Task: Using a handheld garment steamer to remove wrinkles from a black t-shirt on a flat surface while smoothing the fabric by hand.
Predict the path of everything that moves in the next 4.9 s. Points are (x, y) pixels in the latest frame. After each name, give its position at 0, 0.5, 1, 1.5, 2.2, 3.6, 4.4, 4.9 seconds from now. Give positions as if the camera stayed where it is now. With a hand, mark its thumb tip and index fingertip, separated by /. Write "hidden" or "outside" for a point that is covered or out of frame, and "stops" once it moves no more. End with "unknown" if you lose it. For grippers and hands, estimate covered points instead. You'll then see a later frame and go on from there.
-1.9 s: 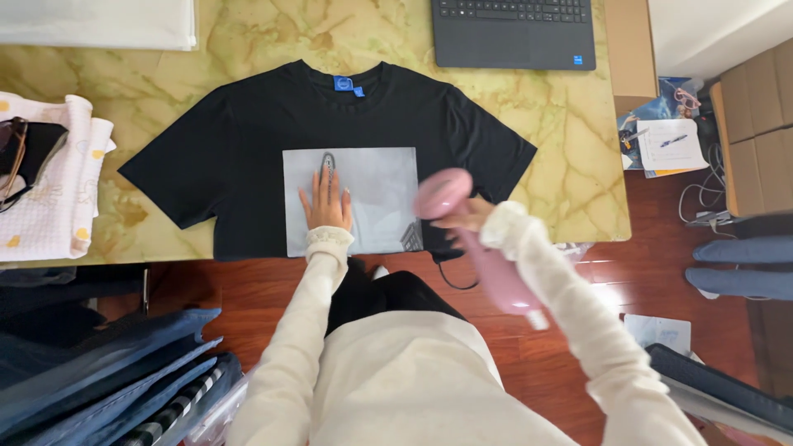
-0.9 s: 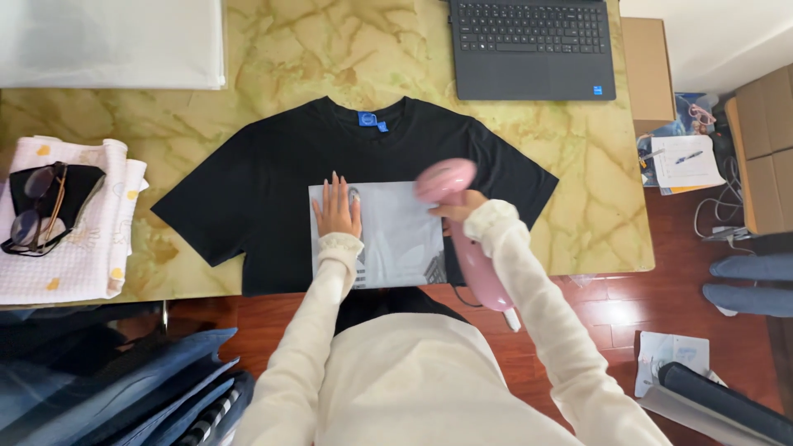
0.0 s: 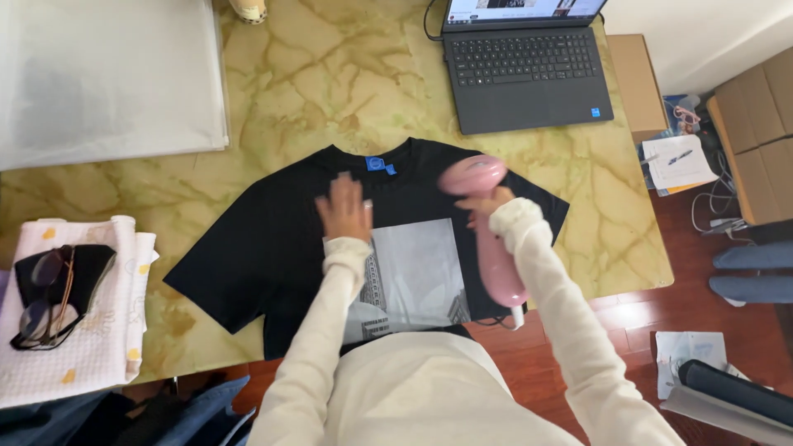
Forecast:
pink handheld garment steamer: (488, 228) (472, 197) (459, 219) (488, 210) (586, 239) (564, 221) (577, 238) (648, 246)
left hand: (369, 201)/(359, 180) (414, 200)/(412, 176) (405, 177)/(410, 155) (424, 173)/(425, 152) (456, 171)/(456, 150) (476, 178)/(476, 170) (483, 191)/(479, 180) (491, 199)/(486, 179)
right hand: (458, 204)/(470, 199) (449, 170)/(463, 170) (433, 189)/(445, 189) (467, 180)/(477, 185) (575, 212)/(584, 209) (538, 214)/(537, 209) (548, 234)/(553, 229) (614, 247)/(602, 230)

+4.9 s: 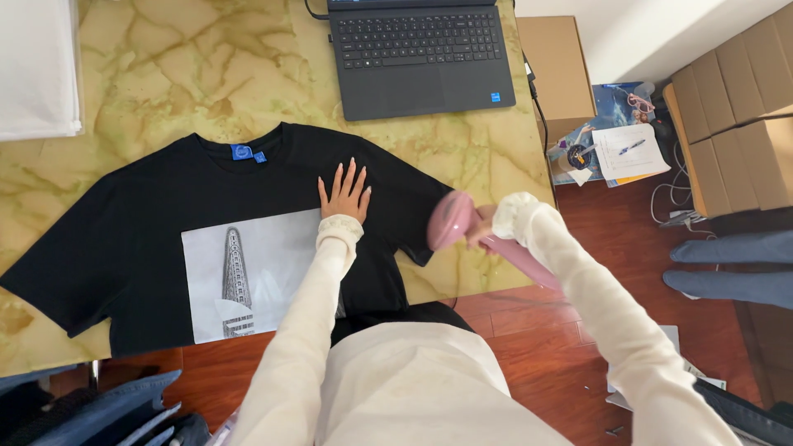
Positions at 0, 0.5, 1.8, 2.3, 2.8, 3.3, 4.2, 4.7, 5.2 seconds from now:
pink handheld garment steamer: (493, 240) (465, 242) (484, 245) (491, 252) (474, 269) (467, 235) (447, 208) (428, 166) (452, 199)
left hand: (369, 189)/(366, 169) (371, 190)/(368, 169) (394, 200)/(385, 183) (416, 231)/(391, 197) (428, 250)/(396, 191) (432, 242)/(391, 185) (402, 212)/(354, 173) (401, 210)/(355, 169) (363, 161)/(355, 140)
right hand: (452, 242)/(457, 223) (436, 246)/(440, 239) (455, 232)/(463, 223) (469, 228)/(477, 221) (444, 255)/(453, 252) (449, 207)/(465, 203) (414, 192)/(423, 189) (393, 154)/(404, 147) (423, 184)/(433, 177)

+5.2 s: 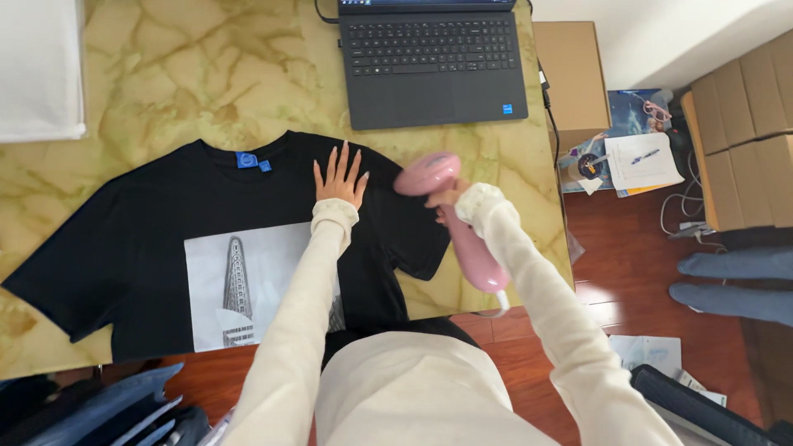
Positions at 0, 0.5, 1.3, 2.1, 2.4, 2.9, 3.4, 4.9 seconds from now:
pink handheld garment steamer: (457, 222) (488, 234) (495, 269) (308, 264) (320, 227) (248, 324) (348, 322) (413, 356)
left hand: (367, 176)/(360, 153) (366, 176)/(361, 155) (355, 195)/(351, 175) (188, 252)/(172, 228) (184, 255)/(168, 231) (177, 256)/(162, 231) (176, 258)/(161, 233) (241, 268)/(232, 240)
right hand: (428, 206)/(439, 197) (457, 229)/(467, 219) (458, 255)/(469, 244) (268, 243)/(292, 235) (265, 211)/(303, 210) (195, 318)/(225, 306) (315, 299)/(337, 292) (336, 331)/(359, 311)

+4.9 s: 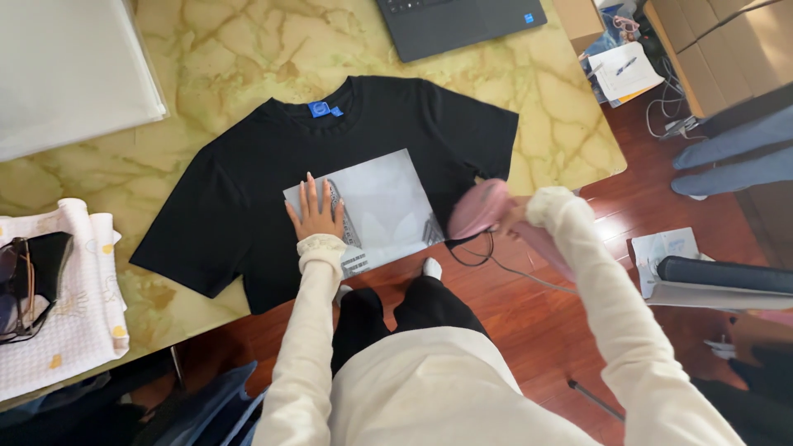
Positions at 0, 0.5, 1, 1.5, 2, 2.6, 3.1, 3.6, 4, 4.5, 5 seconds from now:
pink handheld garment steamer: (523, 229) (566, 185) (556, 140) (547, 125) stops
black t-shirt with city print: (343, 188) (343, 188) (343, 188) (343, 188) (343, 188) (352, 197) (352, 194) (331, 169) (318, 152) stops
left hand: (342, 203)/(326, 181) (375, 210)/(356, 190) (383, 213)/(365, 196) (387, 212)/(368, 195) (308, 196)/(290, 185) (231, 165)/(206, 160) (210, 146)/(199, 149) (171, 92)/(161, 95) (144, 56)/(135, 60) (275, 61)/(256, 41) (260, 89)/(238, 70)
right hand: (451, 226)/(461, 209) (545, 163)/(570, 149) (534, 127)/(569, 106) (527, 120)/(553, 104) (450, 127)/(453, 118) (420, 100)/(435, 90) (431, 80)/(434, 81) (399, 30)/(404, 34) (380, 3)/(385, 3) (281, 85)/(273, 54) (310, 100)/(300, 68)

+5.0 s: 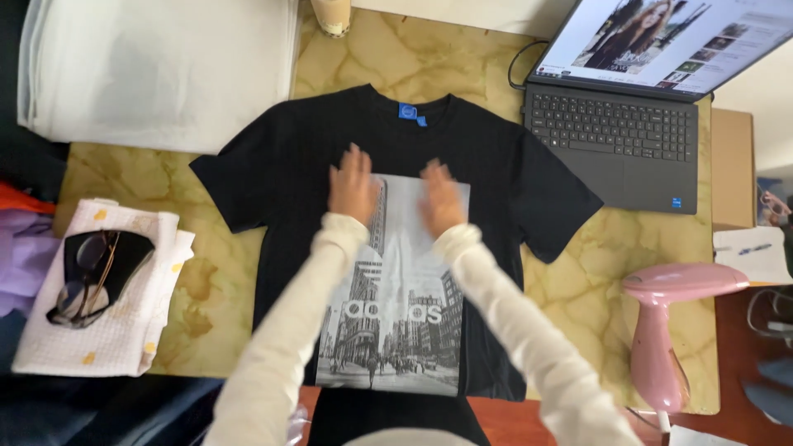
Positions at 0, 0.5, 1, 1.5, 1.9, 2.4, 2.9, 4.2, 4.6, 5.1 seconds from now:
left hand: (379, 177)/(368, 153) (304, 267)/(288, 241) (278, 297)/(263, 293) (254, 269)/(246, 261) (273, 204)/(260, 202) (275, 268)/(257, 269) (276, 287)/(255, 281) (304, 250)/(289, 225) (369, 269)/(358, 242) (302, 263)/(284, 243)
right hand: (419, 198)/(425, 170) (503, 275)/(516, 252) (512, 326)/(528, 332) (542, 293)/(551, 289) (533, 236)/(542, 238) (514, 286)/(526, 291) (508, 312)/(527, 306) (512, 268)/(532, 248) (485, 263)/(491, 245) (488, 274)/(501, 254)

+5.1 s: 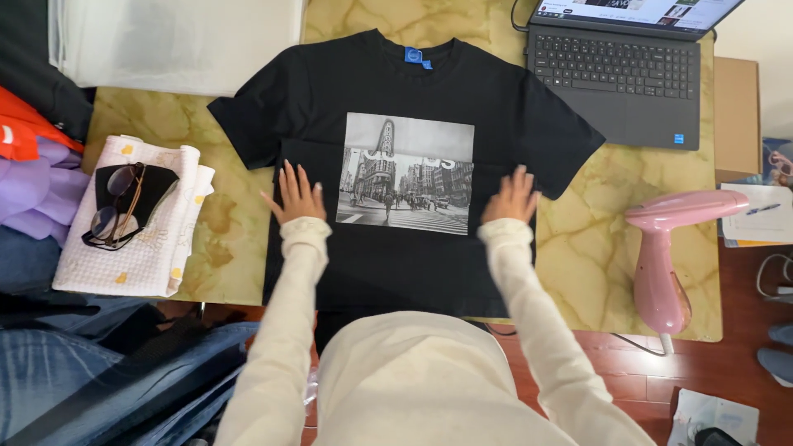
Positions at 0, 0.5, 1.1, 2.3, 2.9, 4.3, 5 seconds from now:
left hand: (319, 186)/(302, 167) (357, 212)/(337, 187) (350, 214)/(329, 188) (332, 168)/(316, 151) (345, 167)/(328, 143) (341, 222)/(328, 195) (385, 246)/(388, 221)
right hand: (493, 198)/(505, 177) (513, 235)/(525, 212) (469, 206)/(487, 181) (497, 196)/(513, 174) (497, 197)/(520, 175) (488, 228)/(500, 209) (479, 251)/(495, 232)

